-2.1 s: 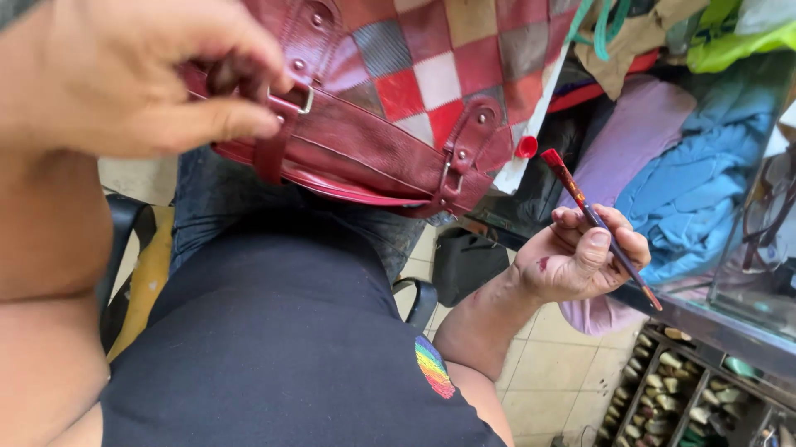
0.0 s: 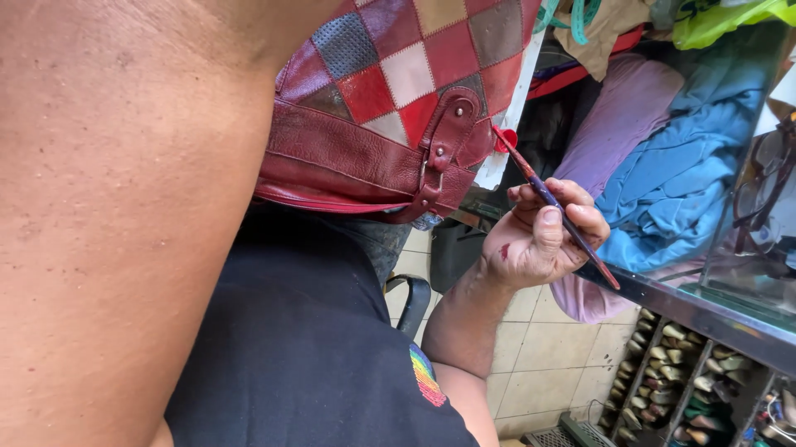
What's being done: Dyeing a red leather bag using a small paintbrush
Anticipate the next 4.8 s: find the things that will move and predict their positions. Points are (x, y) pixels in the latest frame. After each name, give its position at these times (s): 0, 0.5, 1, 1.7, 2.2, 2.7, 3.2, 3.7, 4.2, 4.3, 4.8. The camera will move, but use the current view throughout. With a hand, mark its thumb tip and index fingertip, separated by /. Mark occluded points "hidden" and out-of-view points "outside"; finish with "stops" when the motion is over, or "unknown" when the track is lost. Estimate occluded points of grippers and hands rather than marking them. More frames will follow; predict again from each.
small paintbrush with red tip: (555, 205) (585, 124) (594, 173) (571, 109) (549, 77) (538, 67) (529, 69) (542, 66) (513, 68) (516, 69) (539, 70)
red patchwork leather bag: (373, 87) (373, 87) (373, 87) (373, 87) (307, 90) stops
right hand: (556, 210)/(575, 213) (568, 120)/(589, 137) (582, 172)/(613, 184) (551, 94)/(573, 100) (533, 52)/(538, 64) (524, 46)/(530, 58) (516, 46)/(521, 57) (528, 41)/(533, 52) (498, 47)/(501, 59) (502, 46)/(505, 57) (524, 42)/(527, 53)

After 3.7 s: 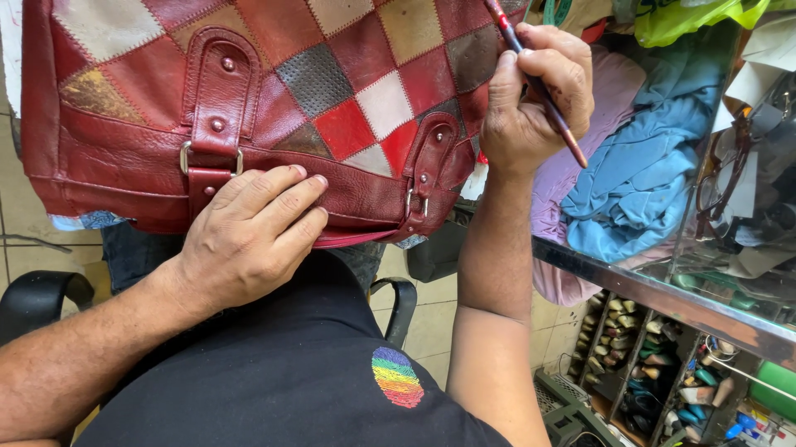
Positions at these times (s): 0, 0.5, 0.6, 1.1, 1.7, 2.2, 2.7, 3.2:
small paintbrush with red tip: (532, 77) (503, 81) (506, 81) (529, 81) (526, 103) (520, 90) (502, 92) (507, 98)
right hand: (516, 49)/(523, 63) (485, 58)/(491, 72) (490, 56)/(494, 69) (512, 50)/(516, 64) (510, 74)/(514, 88) (499, 57)/(504, 70) (480, 60)/(483, 72) (484, 69)/(486, 84)

